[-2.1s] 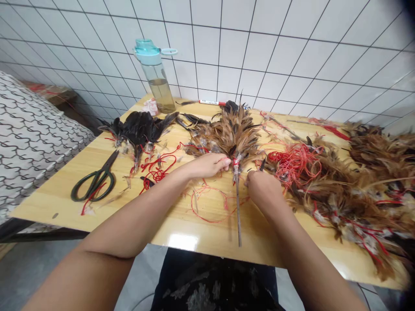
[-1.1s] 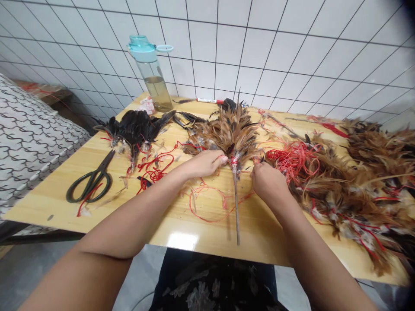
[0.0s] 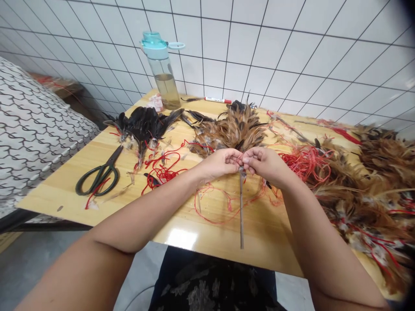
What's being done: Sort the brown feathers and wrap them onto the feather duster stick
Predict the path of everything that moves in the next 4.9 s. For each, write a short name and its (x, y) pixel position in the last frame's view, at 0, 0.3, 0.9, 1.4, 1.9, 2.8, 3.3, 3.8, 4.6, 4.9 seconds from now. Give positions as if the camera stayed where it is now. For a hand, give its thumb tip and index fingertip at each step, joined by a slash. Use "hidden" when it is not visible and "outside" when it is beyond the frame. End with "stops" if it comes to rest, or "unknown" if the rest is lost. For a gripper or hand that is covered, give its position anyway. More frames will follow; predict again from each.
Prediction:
left hand: (242, 170)/(245, 163) (243, 170)/(246, 168) (240, 166)/(242, 167) (240, 165)/(242, 162) (239, 162)/(240, 158) (237, 164)/(240, 158) (239, 158)/(239, 153) (236, 159)/(239, 163) (241, 165)/(242, 158) (239, 159)/(239, 161)
right hand: (243, 160)/(243, 161) (237, 164)/(235, 165) (244, 167)/(243, 157) (241, 166)/(242, 161) (244, 164)/(245, 168) (245, 165)/(244, 167) stops

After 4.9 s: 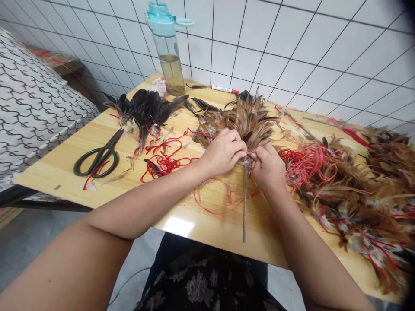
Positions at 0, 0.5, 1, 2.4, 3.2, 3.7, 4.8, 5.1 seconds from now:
left hand: (245, 151)/(243, 154) (246, 158)/(249, 156) (246, 157)/(247, 151) (230, 156)/(239, 154) (223, 156)/(225, 161) (239, 161)/(239, 165) (243, 159)/(245, 158) (243, 169)/(249, 170)
right hand: (255, 154)/(249, 158) (255, 155)/(248, 158) (254, 154)/(248, 158) (254, 156)/(249, 160) (266, 169)/(261, 172) (259, 161)/(255, 173) (253, 167)/(258, 182) (242, 170)/(246, 177)

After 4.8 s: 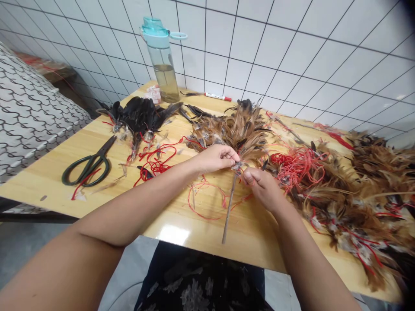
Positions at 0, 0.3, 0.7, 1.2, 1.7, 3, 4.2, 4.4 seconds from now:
left hand: (236, 164)/(238, 163) (237, 174)/(242, 174) (237, 165)/(241, 166) (240, 168)/(242, 172) (240, 166)/(246, 165) (232, 163)/(233, 168) (243, 167)/(235, 166) (241, 166)/(236, 162)
right hand: (245, 172)/(251, 186) (235, 175)/(240, 181) (251, 167)/(248, 161) (249, 167)/(244, 168) (244, 169)/(239, 165) (260, 165)/(258, 167) (255, 171)/(252, 174) (256, 172)/(252, 177)

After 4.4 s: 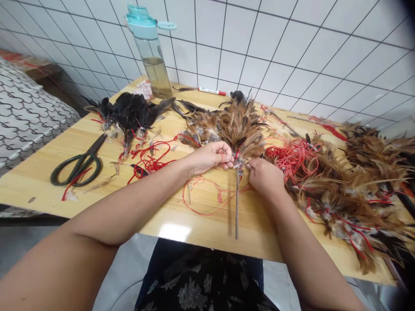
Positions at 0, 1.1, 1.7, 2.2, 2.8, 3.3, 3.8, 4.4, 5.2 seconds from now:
brown and black feather duster on a stick: (239, 132) (241, 119) (275, 68) (310, 49) (251, 92) (288, 62) (246, 82) (271, 64) (263, 78)
thin red binding string: (207, 194) (210, 197) (218, 204) (245, 211) (235, 209) (227, 208) (216, 199) (217, 200) (217, 203)
small bunch of brown feathers with red cord: hidden hidden hidden hidden (323, 205) (319, 148) (249, 146) (261, 145) (256, 144)
left hand: (235, 159)/(230, 156) (248, 161)/(238, 161) (252, 159)/(239, 160) (299, 174)/(297, 174) (317, 210)/(312, 212) (314, 145)/(323, 148) (243, 140)/(249, 146) (250, 139)/(267, 132) (261, 148)/(247, 156)
right hand: (251, 165)/(248, 170) (244, 163)/(242, 168) (258, 155)/(242, 168) (280, 151)/(261, 164) (246, 160)/(241, 176) (264, 156)/(255, 164) (261, 160)/(244, 164) (263, 160)/(250, 167) (261, 158)/(250, 167)

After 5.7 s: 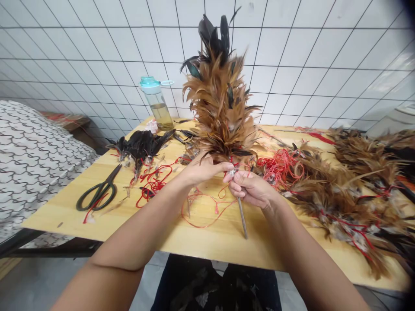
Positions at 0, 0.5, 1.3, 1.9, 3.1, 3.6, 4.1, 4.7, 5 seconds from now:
brown and black feather duster on a stick: (222, 105) (218, 105) (218, 96) (246, 84) (244, 108) (249, 106) (239, 100) (226, 101) (218, 103)
left hand: (234, 165)/(223, 176) (234, 164)/(231, 166) (236, 165)/(231, 180) (245, 190)/(247, 179) (224, 158)/(222, 166) (231, 159)/(229, 167) (238, 168)/(236, 169) (229, 167)/(231, 171) (232, 166)/(235, 171)
right hand: (234, 173)/(226, 182) (231, 175)/(228, 174) (223, 171)/(229, 184) (236, 159)/(243, 170) (243, 175)/(251, 187) (242, 166)/(252, 177) (238, 168)/(248, 178) (234, 170)/(240, 178) (238, 169)/(239, 176)

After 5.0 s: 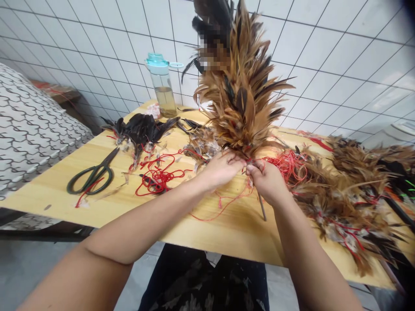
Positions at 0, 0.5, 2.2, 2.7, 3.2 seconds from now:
brown and black feather duster on a stick: (237, 95) (214, 92) (189, 80) (230, 56) (198, 101)
right hand: (247, 166)/(248, 173) (246, 171)/(238, 165) (242, 169)/(241, 173) (246, 155)/(248, 165) (251, 157)/(243, 155)

